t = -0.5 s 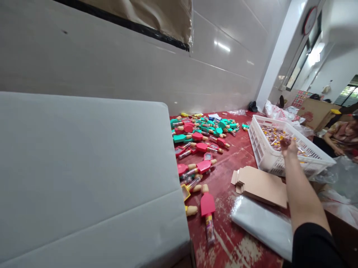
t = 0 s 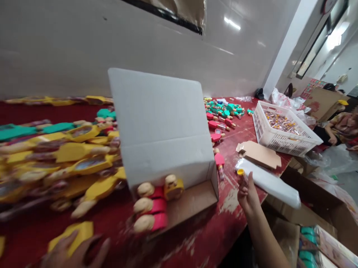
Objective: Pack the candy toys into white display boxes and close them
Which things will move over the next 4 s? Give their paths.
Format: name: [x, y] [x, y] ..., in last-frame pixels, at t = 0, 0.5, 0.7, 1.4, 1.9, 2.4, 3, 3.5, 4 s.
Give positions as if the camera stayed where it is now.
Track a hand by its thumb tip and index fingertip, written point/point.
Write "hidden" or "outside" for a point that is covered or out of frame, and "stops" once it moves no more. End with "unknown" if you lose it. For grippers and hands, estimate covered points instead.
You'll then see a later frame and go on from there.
clear candy tube with yellow cap: [242, 178] [235, 223] [227, 230] outside outside outside outside [211, 264] outside
right hand: [249, 173]/[241, 177] [238, 215]/[227, 214] [228, 222]/[220, 230] outside outside outside outside [214, 254]/[218, 262] outside

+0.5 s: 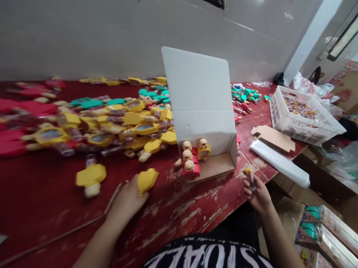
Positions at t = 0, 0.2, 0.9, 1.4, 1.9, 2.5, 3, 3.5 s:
yellow candy toy: hidden [146, 183] [198, 239] [201, 255] [210, 225] [218, 219] [214, 208] [210, 212]
clear candy tube with yellow cap: [250, 179] [244, 182] [218, 235] [223, 246] [228, 222] [232, 219] [229, 204] [224, 211]
right hand: [253, 173]/[244, 173] [245, 176]/[238, 182] [215, 245]/[216, 229] [215, 260]/[218, 255] [230, 223]/[229, 213] [219, 241]/[232, 232] [232, 199]/[235, 204] [227, 213]/[228, 210]

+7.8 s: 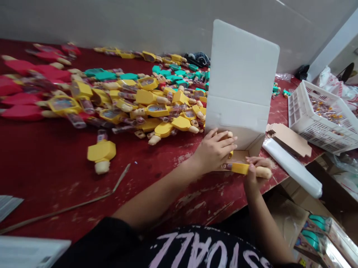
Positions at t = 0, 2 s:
yellow candy toy: [101, 152] [218, 196]
left hand: [234, 154]/[239, 148] [229, 215]/[232, 225]
right hand: [251, 164]/[254, 167] [229, 213]/[244, 190]

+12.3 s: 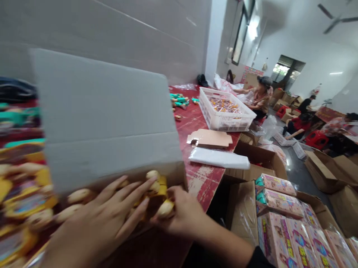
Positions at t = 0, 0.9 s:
yellow candy toy: [166, 208] [174, 205]
right hand: [148, 233]/[162, 197] [158, 212]/[174, 208]

